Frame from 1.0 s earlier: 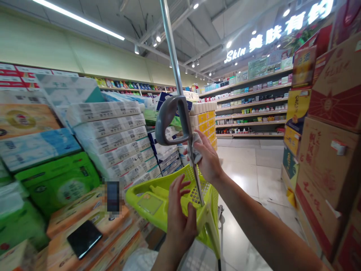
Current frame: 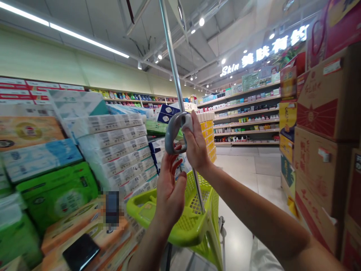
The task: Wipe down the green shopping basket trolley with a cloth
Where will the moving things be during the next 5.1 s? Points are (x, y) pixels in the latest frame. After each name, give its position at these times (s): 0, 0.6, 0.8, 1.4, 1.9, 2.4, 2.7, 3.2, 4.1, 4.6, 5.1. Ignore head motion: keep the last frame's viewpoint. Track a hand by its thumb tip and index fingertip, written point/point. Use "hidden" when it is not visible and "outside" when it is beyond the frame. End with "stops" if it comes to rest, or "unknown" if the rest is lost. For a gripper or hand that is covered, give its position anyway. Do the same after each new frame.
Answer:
green shopping basket trolley: (192, 205) (189, 210) (189, 208) (188, 206) (184, 206) (191, 210) (191, 201) (190, 197) (190, 199) (194, 197) (201, 198)
small white cloth: (187, 123) (160, 152) (159, 149) (190, 133) (190, 149) (193, 190) (200, 202) (201, 201) (191, 214) stops
left hand: (185, 170)/(176, 146) (186, 168)/(180, 151) (186, 169)/(178, 149) (177, 156)/(173, 150) (169, 153)/(165, 151) (188, 183)/(178, 170) (196, 200)/(193, 188) (189, 207)/(188, 191) (178, 215)/(178, 200) (178, 209)/(177, 196) (187, 214)/(176, 202)
right hand: (184, 124)/(191, 103) (169, 175)/(148, 171) (167, 154)/(148, 150) (188, 126)/(178, 128) (189, 143)/(177, 141) (190, 196)/(184, 193) (199, 208)/(192, 194) (202, 206)/(199, 195) (195, 223)/(186, 215) (197, 220)/(187, 211) (194, 223)/(189, 204)

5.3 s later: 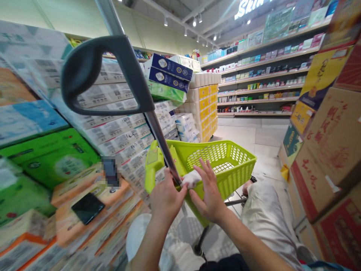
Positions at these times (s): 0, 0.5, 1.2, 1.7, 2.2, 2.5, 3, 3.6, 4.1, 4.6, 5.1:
green shopping basket trolley: (203, 164) (206, 168) (207, 167) (207, 166) (207, 166) (206, 168) (200, 163) (196, 157) stops
left hand: (185, 182)/(175, 174) (184, 182)/(174, 174) (182, 183)/(177, 176) (178, 184)/(175, 173) (176, 181)/(172, 169) (175, 177)/(168, 168) (171, 166)/(165, 159) (173, 158)/(166, 151) (171, 160)/(165, 153) (172, 160)/(167, 154) (173, 160)/(168, 155)
right hand: (192, 191)/(192, 168) (188, 195)/(185, 195) (188, 185)/(186, 180) (192, 177)/(188, 179) (193, 177)/(190, 179) (178, 180)/(176, 179) (174, 168)/(174, 170) (176, 160)/(177, 162) (184, 160)/(183, 163) (190, 159)/(188, 161) (187, 161)/(185, 161)

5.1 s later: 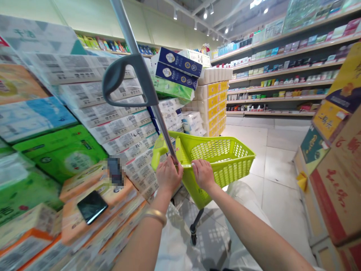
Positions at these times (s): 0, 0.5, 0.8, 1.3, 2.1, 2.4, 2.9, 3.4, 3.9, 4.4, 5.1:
left hand: (178, 164)/(173, 158) (179, 164)/(174, 157) (180, 163)/(174, 156) (180, 163)/(174, 156) (179, 164)/(174, 158) (178, 164)/(173, 158) (179, 164)/(173, 158) (179, 165)/(173, 158) (179, 165)/(173, 158) (180, 164)/(174, 157) (182, 166)/(171, 150)
right hand: (193, 165)/(191, 165) (186, 165)/(184, 165) (196, 163)/(194, 164) (200, 165)/(198, 164) (197, 164)/(195, 163) (192, 168)/(189, 165) (187, 167)/(184, 165) (185, 167)/(182, 165) (191, 164)/(189, 164) (192, 164)/(190, 164) (187, 167)/(184, 165)

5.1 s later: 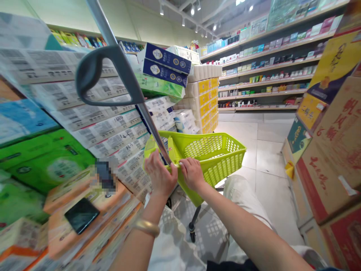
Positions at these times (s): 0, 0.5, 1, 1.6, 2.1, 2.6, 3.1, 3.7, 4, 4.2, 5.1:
small white cloth: hidden hidden hidden (206, 166) (206, 169) (202, 172) (195, 184) (195, 185) (205, 164) (193, 165) (190, 160)
left hand: (174, 164)/(162, 149) (185, 169)/(185, 167) (187, 174)/(187, 169) (187, 175)/(187, 171) stops
right hand: (180, 165)/(177, 164) (194, 160)/(192, 161) (201, 162)/(198, 160) (204, 169)/(203, 164) (206, 172)/(203, 167) (202, 173)/(198, 171) (195, 184)/(191, 182) (195, 185)/(192, 183) (204, 167)/(203, 163) (194, 168)/(189, 163) (189, 164)/(188, 166)

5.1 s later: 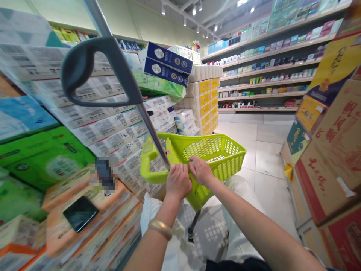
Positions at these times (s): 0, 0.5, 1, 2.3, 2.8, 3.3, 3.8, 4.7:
green shopping basket trolley: (195, 155) (196, 157) (194, 158) (190, 158) (191, 160) (192, 162) (187, 163) (187, 164)
left hand: (187, 177)/(188, 172) (188, 176)/(189, 172) (184, 176)/(185, 172) (175, 175)/(176, 172) (176, 176)/(177, 173) (176, 179)/(177, 175) (168, 180)/(171, 177) (170, 181)/(172, 179)
right hand: (190, 164)/(189, 166) (190, 163)/(190, 169) (200, 161)/(200, 166) (189, 164)/(189, 168) (193, 167)/(192, 169) (204, 168)/(202, 168) (185, 170)/(185, 172) (188, 169)/(188, 173)

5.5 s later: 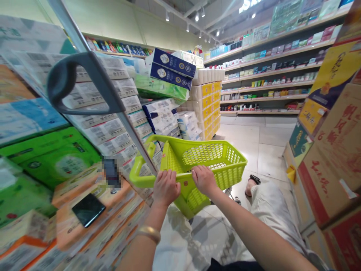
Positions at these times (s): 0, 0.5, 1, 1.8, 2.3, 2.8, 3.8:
left hand: (174, 182)/(176, 178) (198, 181)/(197, 170) (201, 188)/(200, 184) (198, 189)/(199, 186) (196, 189)/(198, 185) (196, 188)/(197, 184) (197, 186)/(197, 185)
right hand: (193, 171)/(193, 174) (206, 169)/(205, 173) (211, 172)/(209, 174) (212, 173)/(210, 175) (210, 172)/(209, 176) (203, 175)/(202, 178) (203, 174)/(201, 176)

